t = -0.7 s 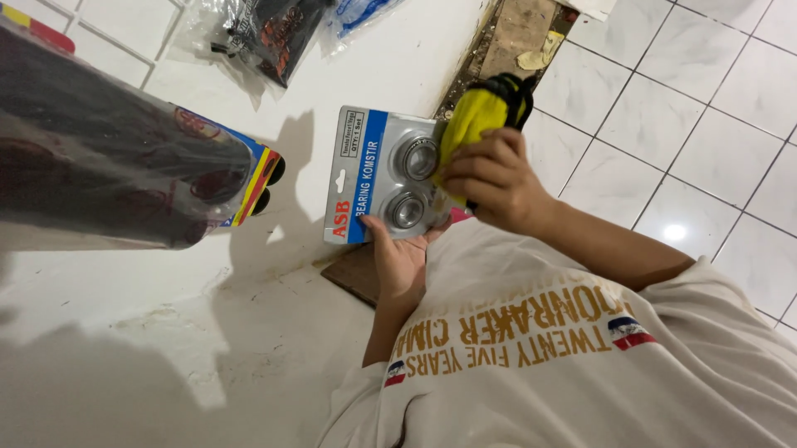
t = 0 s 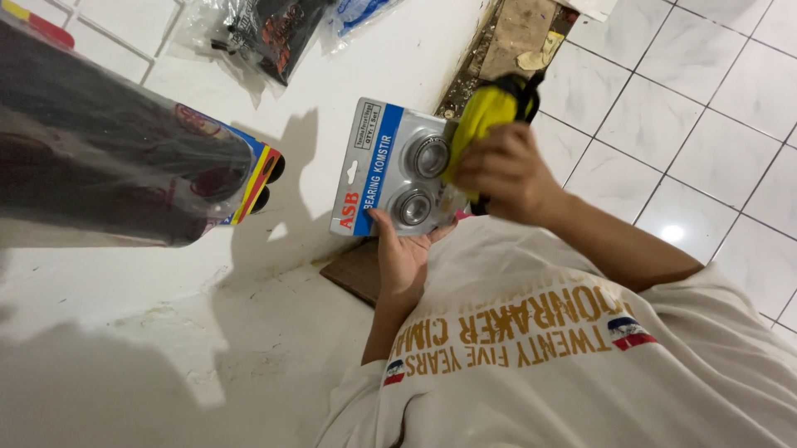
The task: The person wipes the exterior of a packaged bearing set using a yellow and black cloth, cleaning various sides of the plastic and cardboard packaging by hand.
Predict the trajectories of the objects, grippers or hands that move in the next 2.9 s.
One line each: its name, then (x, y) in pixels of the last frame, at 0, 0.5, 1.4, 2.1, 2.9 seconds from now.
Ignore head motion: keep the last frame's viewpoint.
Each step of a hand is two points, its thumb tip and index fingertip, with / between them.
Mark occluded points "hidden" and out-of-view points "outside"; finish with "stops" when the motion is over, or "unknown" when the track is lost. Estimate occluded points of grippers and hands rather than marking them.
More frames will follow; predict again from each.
yellow and black cloth: (491, 124) (487, 124) (469, 144) (467, 153) (471, 132)
right hand: (474, 186)/(459, 184) (468, 179)/(454, 173) (462, 206)/(443, 206) (462, 221)/(441, 221) (460, 196)/(441, 192)

